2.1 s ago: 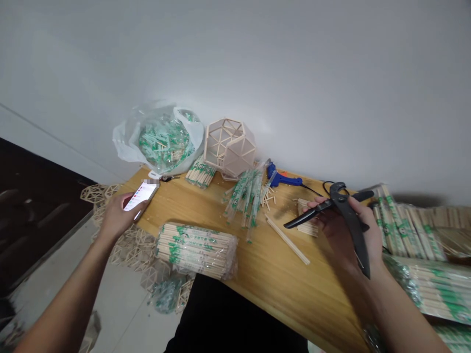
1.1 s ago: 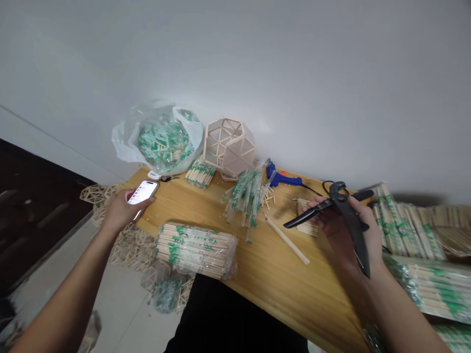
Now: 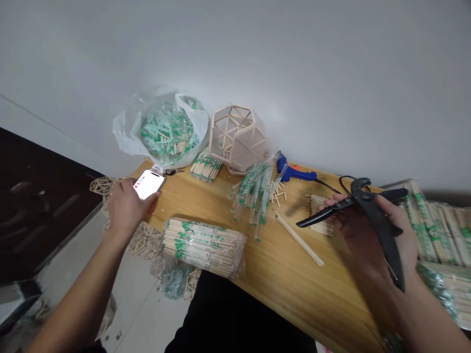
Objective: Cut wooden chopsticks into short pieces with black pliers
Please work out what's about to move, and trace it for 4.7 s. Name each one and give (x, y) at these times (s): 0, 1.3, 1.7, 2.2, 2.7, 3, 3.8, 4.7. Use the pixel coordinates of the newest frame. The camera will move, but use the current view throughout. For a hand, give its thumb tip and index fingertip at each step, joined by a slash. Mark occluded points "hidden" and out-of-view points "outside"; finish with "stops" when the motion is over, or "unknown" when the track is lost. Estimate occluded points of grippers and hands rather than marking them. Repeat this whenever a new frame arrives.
smartphone: (147, 184) hidden (145, 195) stops
black pliers: (365, 204) (368, 204) (362, 213) (305, 168) (304, 163) (302, 162) stops
clear and green chopstick wrapper: hidden hidden hidden hidden (410, 210) (459, 186) (436, 222) (392, 258)
right hand: (375, 194)/(358, 191) (385, 193)/(352, 196) (356, 214)/(356, 203) (380, 193)/(374, 190) (421, 215)/(417, 212) (460, 199)/(460, 195) (454, 235)/(434, 227) (434, 219)/(432, 261)

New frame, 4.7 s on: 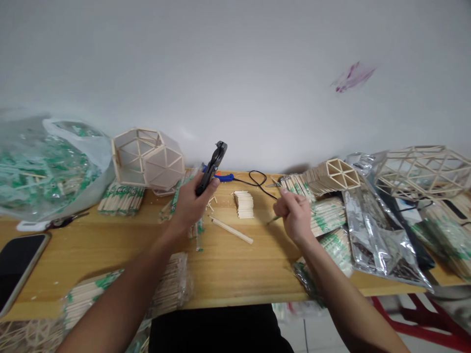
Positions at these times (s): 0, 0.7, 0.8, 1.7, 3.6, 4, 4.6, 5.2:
black pliers: (211, 169) (224, 178) (226, 180) (194, 166) (158, 160) (160, 159) (184, 158) (213, 172)
wooden chopstick: hidden (244, 212) (242, 215) (206, 245) (139, 254) (147, 258) (217, 213) (262, 195)
wooden chopstick: hidden (245, 212) (244, 215) (206, 247) (149, 258) (157, 258) (218, 215) (264, 199)
clear and green chopstick wrapper: (275, 218) (257, 233) (256, 238) hidden (198, 230) hidden hidden hidden
left hand: (217, 180)/(213, 188) (232, 196)/(228, 196) (232, 198)/(227, 201) (211, 185)/(214, 185) (179, 175)/(179, 192) (184, 179)/(180, 191) (205, 173)/(200, 182) (219, 182)/(218, 187)
right hand: (281, 187)/(290, 210) (237, 213)/(232, 226) (234, 216)/(229, 230) unknown

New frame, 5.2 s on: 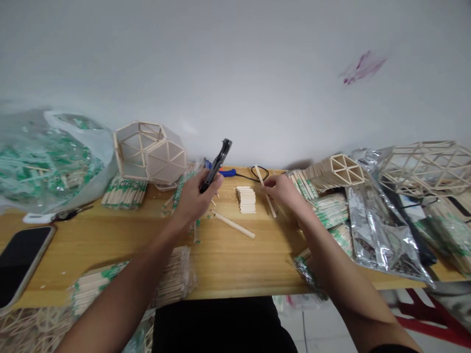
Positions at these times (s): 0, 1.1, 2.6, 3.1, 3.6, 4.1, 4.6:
black pliers: (216, 166) (217, 171) (238, 188) stops
wooden chopstick: (264, 190) (267, 182) (260, 186) (257, 186) (255, 186) (251, 187) (249, 188)
wooden chopstick: (266, 194) hidden (263, 173) stops
left hand: (222, 176)/(220, 181) (220, 178)/(213, 190) (238, 197)/(225, 198) (236, 196)/(226, 197) (235, 195)/(228, 196) (232, 192)/(223, 203) (230, 192)/(220, 205)
right hand: (263, 188)/(263, 190) (271, 181)/(267, 180) (254, 184)/(255, 189) (253, 184)/(254, 189) (251, 185)/(252, 192) (249, 184)/(248, 192) (248, 183)/(246, 191)

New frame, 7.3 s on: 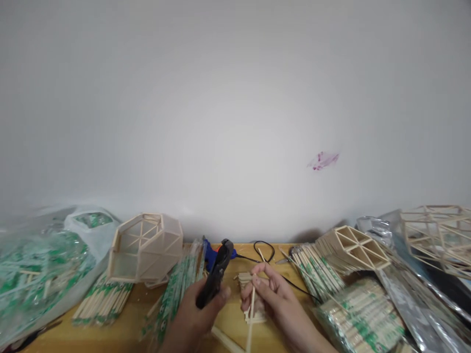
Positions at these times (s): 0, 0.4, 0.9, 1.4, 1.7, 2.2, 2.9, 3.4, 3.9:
black pliers: (216, 273) (178, 269) (154, 254) (151, 253) (141, 252) (148, 253) (205, 261) (231, 281) (234, 281)
wooden chopstick: (252, 309) (212, 279) (196, 289) (198, 284) (198, 281) (199, 283) (233, 237) (220, 246) (220, 249)
thick pale wooden stick: (229, 342) (229, 342) outside (239, 344) (237, 326) (236, 317) (254, 281) (253, 287) (255, 287)
left hand: (227, 287)/(218, 304) (177, 259)/(200, 272) (189, 264)/(181, 273) (180, 257)/(178, 273) (174, 252)/(173, 274) (179, 255)/(178, 271) (210, 272)/(207, 255) (229, 296)/(233, 265) (231, 301)/(235, 266)
right hand: (253, 274)/(251, 278) (251, 278)/(258, 289) (227, 336)/(232, 345) (235, 336)/(228, 335) (241, 330)/(227, 326) (232, 324)/(219, 308) (252, 280)/(242, 280) (249, 285)/(251, 303) (250, 284)/(260, 308)

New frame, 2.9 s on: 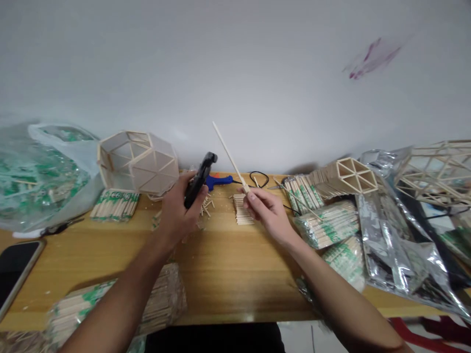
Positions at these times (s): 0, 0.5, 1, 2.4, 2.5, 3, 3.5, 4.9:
black pliers: (200, 179) (226, 196) (229, 196) (224, 192) (212, 183) (218, 191) (227, 199) (228, 200)
wooden chopstick: (230, 159) (216, 166) (216, 169) (211, 163) (194, 158) (213, 167) (222, 174) (222, 173)
thick pale wooden stick: (249, 194) (249, 197) (251, 197) (244, 198) (247, 197) (221, 229) (234, 238) (234, 238)
left hand: (206, 188)/(202, 175) (224, 206)/(228, 185) (226, 209)/(231, 186) (220, 200)/(215, 199) (210, 192)/(205, 192) (215, 197)/(204, 210) (223, 204)/(210, 214) (223, 206)/(212, 218)
right hand: (247, 194)/(237, 196) (244, 198)/(243, 210) (245, 197)/(251, 214) (244, 197)/(241, 207) (245, 196)/(241, 203) (219, 234)/(222, 232) (240, 203)/(243, 210) (241, 205)/(240, 217)

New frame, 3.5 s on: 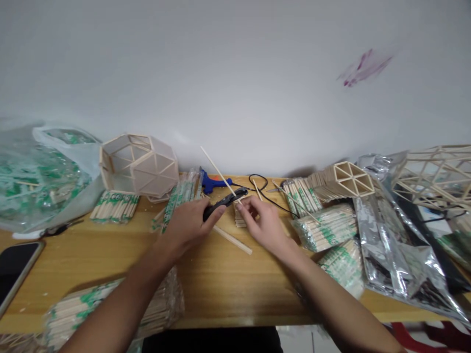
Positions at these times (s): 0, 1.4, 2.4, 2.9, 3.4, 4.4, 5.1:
black pliers: (226, 201) (227, 202) (235, 220) (206, 181) (203, 181) (227, 203) (225, 201)
wooden chopstick: (222, 176) (221, 175) (238, 194) (241, 188) (208, 216) (241, 211) (243, 203)
left hand: (222, 207)/(209, 216) (222, 208)/(211, 220) (234, 225)/(220, 228) (215, 194)/(203, 208) (213, 198)/(203, 213) (211, 212)/(210, 208) (209, 211)/(209, 207)
right hand: (239, 206)/(241, 213) (240, 207)/(239, 219) (241, 209)/(241, 212) (239, 210)/(237, 212) (227, 240)/(224, 223) (238, 208)/(240, 209) (241, 204)/(242, 203)

